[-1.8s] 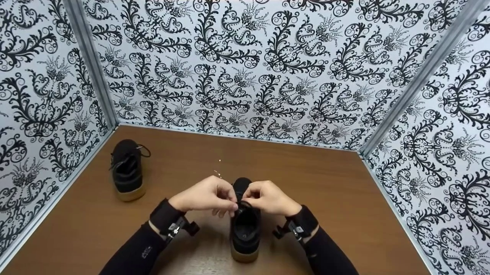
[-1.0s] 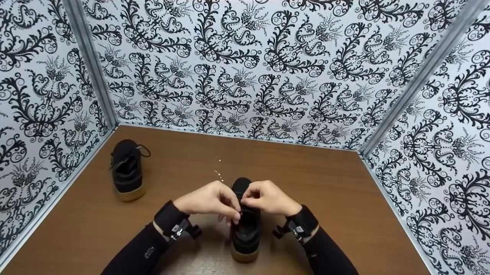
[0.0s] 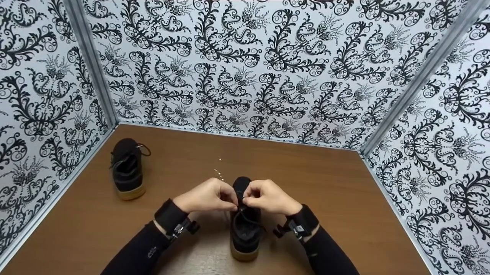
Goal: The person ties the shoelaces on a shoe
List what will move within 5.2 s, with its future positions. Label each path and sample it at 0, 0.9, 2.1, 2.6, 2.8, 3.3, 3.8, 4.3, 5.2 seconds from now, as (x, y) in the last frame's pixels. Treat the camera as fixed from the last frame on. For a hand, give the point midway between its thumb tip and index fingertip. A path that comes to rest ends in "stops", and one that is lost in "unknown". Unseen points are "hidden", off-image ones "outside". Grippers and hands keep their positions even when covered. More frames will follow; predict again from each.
right hand: (245, 202) (248, 201) (249, 198) (253, 195) (254, 202) (251, 220) (255, 216) (262, 213) (266, 206)

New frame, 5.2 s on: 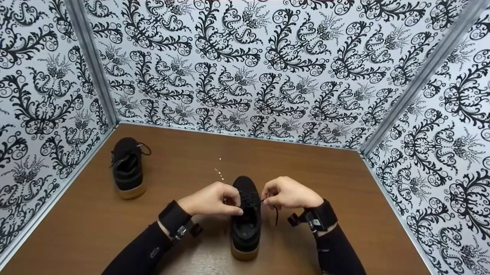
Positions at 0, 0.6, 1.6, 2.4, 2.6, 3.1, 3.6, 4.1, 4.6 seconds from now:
right hand: (266, 205) (264, 201) (252, 199) (252, 197) (251, 198) (250, 201) stops

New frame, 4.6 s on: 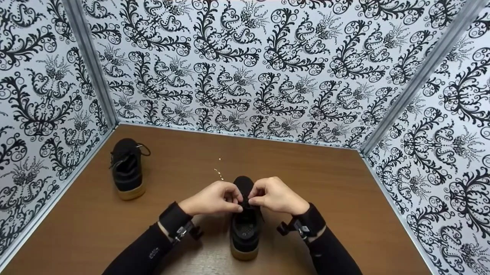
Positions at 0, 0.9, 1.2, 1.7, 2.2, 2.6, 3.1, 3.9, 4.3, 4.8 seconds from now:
left hand: (243, 208) (242, 209) (242, 209) (242, 209) (242, 209) (241, 200) (243, 204) (241, 202) (239, 198) (241, 198)

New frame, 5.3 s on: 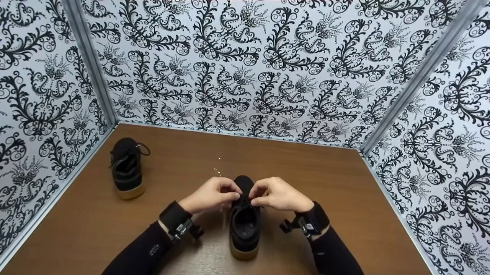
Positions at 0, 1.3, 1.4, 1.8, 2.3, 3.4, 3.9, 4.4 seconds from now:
right hand: (252, 203) (247, 207) (249, 206) (258, 202) (261, 202) (261, 195) (264, 197) (259, 203)

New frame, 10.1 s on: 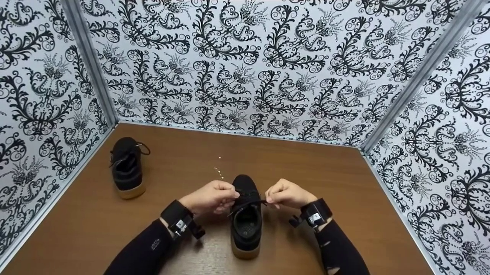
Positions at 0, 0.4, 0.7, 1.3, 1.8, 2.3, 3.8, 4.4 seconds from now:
left hand: (232, 201) (233, 201) (234, 202) (233, 203) (233, 203) (238, 194) (240, 220) (245, 219)
right hand: (275, 207) (275, 207) (275, 207) (277, 209) (278, 208) (275, 191) (265, 216) (262, 219)

